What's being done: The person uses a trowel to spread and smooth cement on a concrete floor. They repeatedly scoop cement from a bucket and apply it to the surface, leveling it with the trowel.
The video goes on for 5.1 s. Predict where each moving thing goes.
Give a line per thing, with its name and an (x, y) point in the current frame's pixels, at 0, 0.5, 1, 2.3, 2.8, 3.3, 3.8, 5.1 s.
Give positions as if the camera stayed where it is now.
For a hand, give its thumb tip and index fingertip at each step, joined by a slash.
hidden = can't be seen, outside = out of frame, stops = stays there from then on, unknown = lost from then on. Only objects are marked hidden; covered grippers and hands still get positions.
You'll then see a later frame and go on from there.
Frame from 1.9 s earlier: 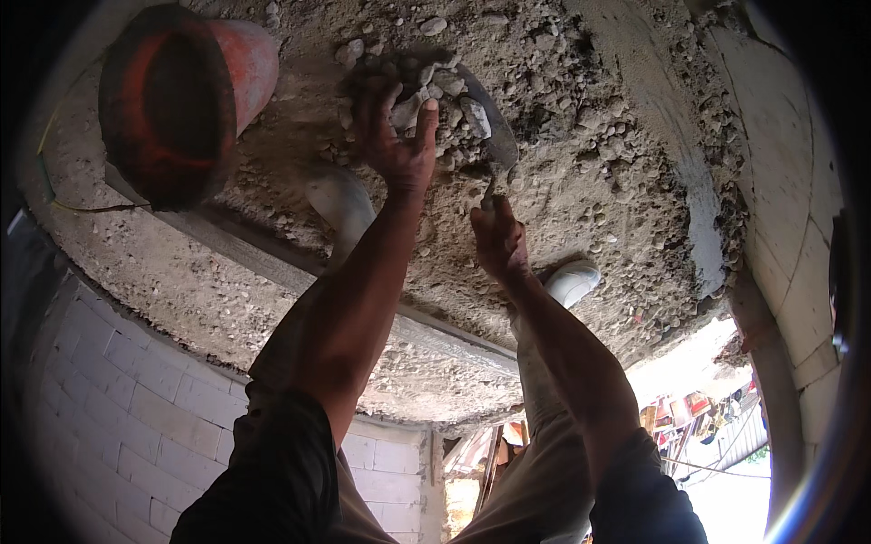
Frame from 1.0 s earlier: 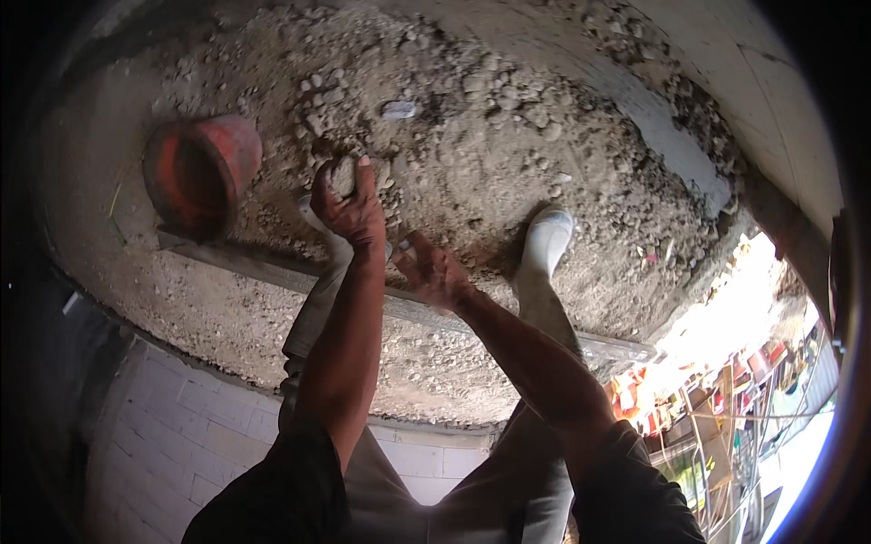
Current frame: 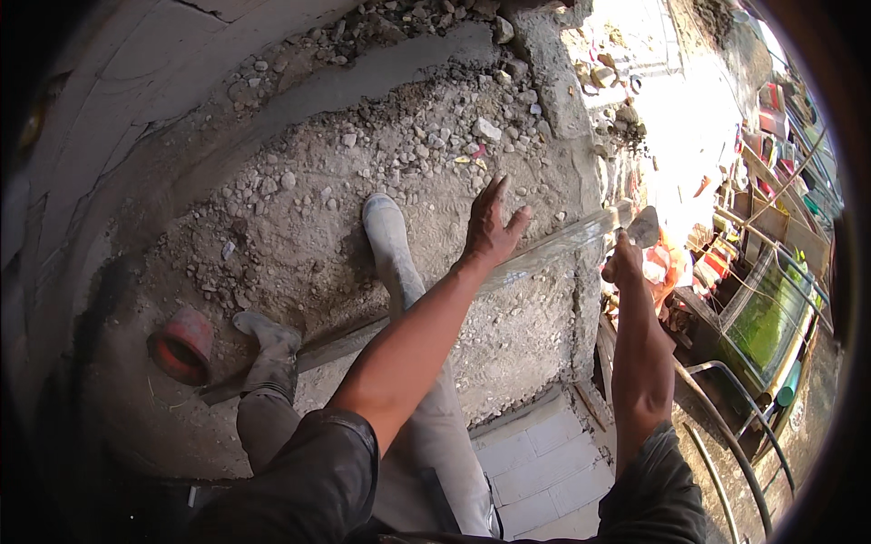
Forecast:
steel trowel with pale handle: (640, 231) (267, 236) (225, 275) (278, 269) (275, 265) (288, 275) (271, 294) (554, 164)
handful of stones with white shard: hidden (235, 280) (235, 280) (256, 282) (257, 286) (259, 285) (266, 300) hidden
left hand: (526, 210)/(504, 177) (251, 305)/(252, 309) (235, 312)/(246, 290) (227, 297)/(231, 291) (233, 288)/(240, 298) (236, 282)/(238, 291) (238, 297)/(248, 298) (498, 154)/(480, 149)
right hand: (602, 248)/(616, 243) (301, 262)/(299, 250) (248, 257)/(240, 262) (300, 295)/(298, 284) (294, 297)/(297, 284) (305, 312)/(309, 298) (290, 321)/(286, 312) (522, 189)/(529, 201)

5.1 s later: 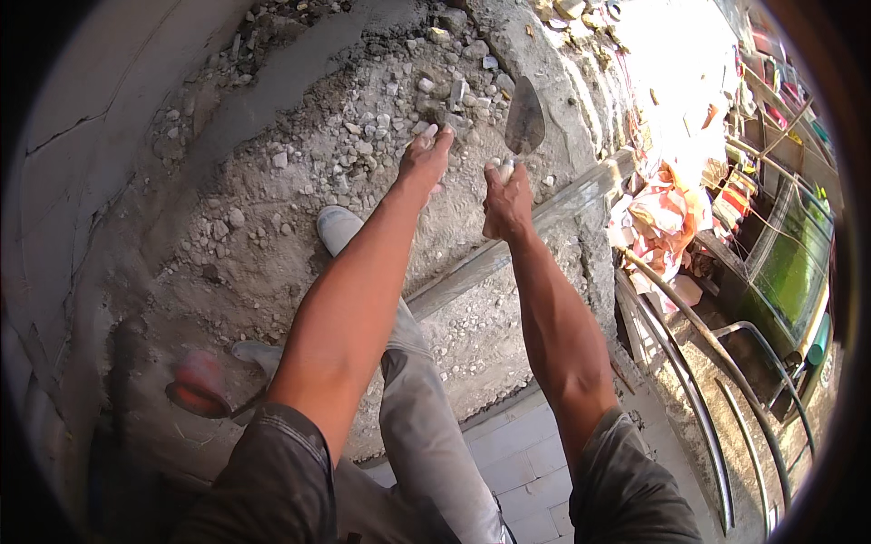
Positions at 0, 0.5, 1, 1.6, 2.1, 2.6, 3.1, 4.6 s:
steel trowel with pale handle: (523, 128) (476, 165) (457, 178) (504, 229) (525, 171) (487, 91) (462, 92) (512, 180)
pale concrete chunk: hidden (431, 101) (431, 101) (431, 101) (432, 99) (383, 168) (340, 239) (313, 305)
left hand: (448, 131)/(431, 127) (306, 273)/(303, 278) (406, 159)/(387, 139) (432, 135)/(402, 117) (434, 95)/(414, 86) (283, 283)/(266, 277) (351, 235)/(345, 234) (323, 302)/(317, 300)
right hand: (487, 168)/(501, 179) (438, 198)/(458, 202) (429, 226)/(445, 220) (474, 271)/(485, 271) (512, 171)/(508, 182) (487, 140)/(497, 132) (471, 146)/(483, 135) (498, 240)/(518, 227)

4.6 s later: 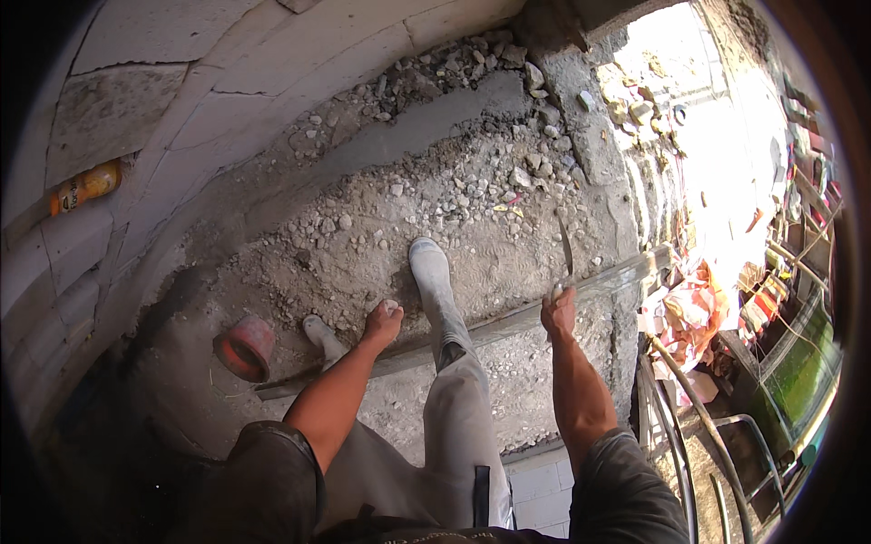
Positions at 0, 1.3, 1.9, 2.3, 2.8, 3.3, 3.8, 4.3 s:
steel trowel with pale handle: (566, 253) (504, 289) (519, 331) (533, 374) (393, 357) (195, 354) (207, 362) (184, 373)
pale concrete chunk: (391, 307) (365, 335) hidden hidden hidden hidden hidden hidden
left hand: (400, 308)/(393, 306) (374, 334)/(376, 333) unknown
right hand: (545, 297)/(562, 291) (491, 325)/(506, 317) (518, 420)/(533, 414) (523, 414)/(546, 406) (417, 405)/(429, 393) (222, 383)/(221, 367) (228, 390)/(230, 381) (207, 402)/(209, 399)

